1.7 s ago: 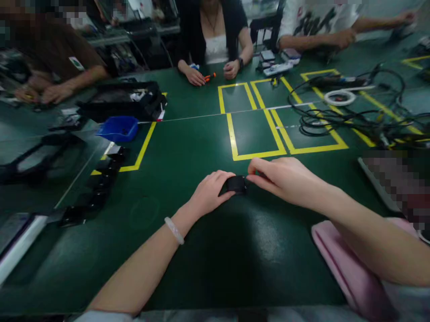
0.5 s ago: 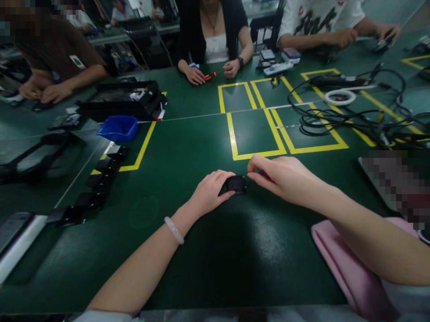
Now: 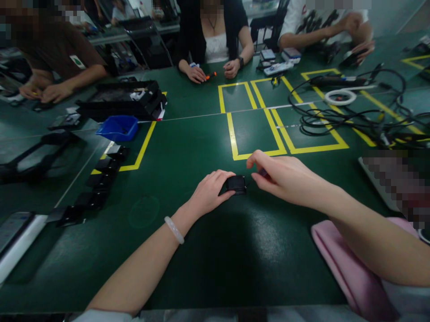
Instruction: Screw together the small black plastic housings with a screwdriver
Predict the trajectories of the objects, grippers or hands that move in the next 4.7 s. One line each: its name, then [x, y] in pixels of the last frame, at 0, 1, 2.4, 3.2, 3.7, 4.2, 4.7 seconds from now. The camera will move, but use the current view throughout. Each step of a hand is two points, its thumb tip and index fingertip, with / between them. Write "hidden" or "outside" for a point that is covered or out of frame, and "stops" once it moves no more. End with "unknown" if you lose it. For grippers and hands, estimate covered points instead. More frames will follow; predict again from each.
right hand: [255, 176]/[250, 170] [251, 176]/[254, 174] [251, 177]/[253, 174] [250, 180]/[256, 179] [253, 177]/[257, 178] [255, 178]/[253, 174] [254, 178]/[253, 174]

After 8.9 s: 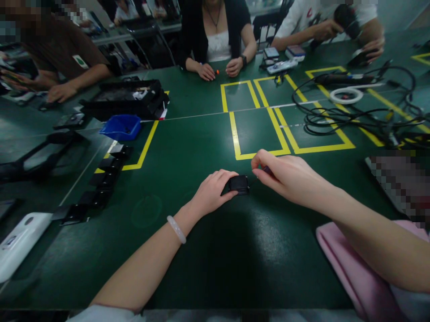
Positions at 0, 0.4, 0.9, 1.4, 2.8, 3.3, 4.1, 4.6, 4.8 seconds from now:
right hand: [256, 172]/[254, 168] [255, 174]/[254, 172] stops

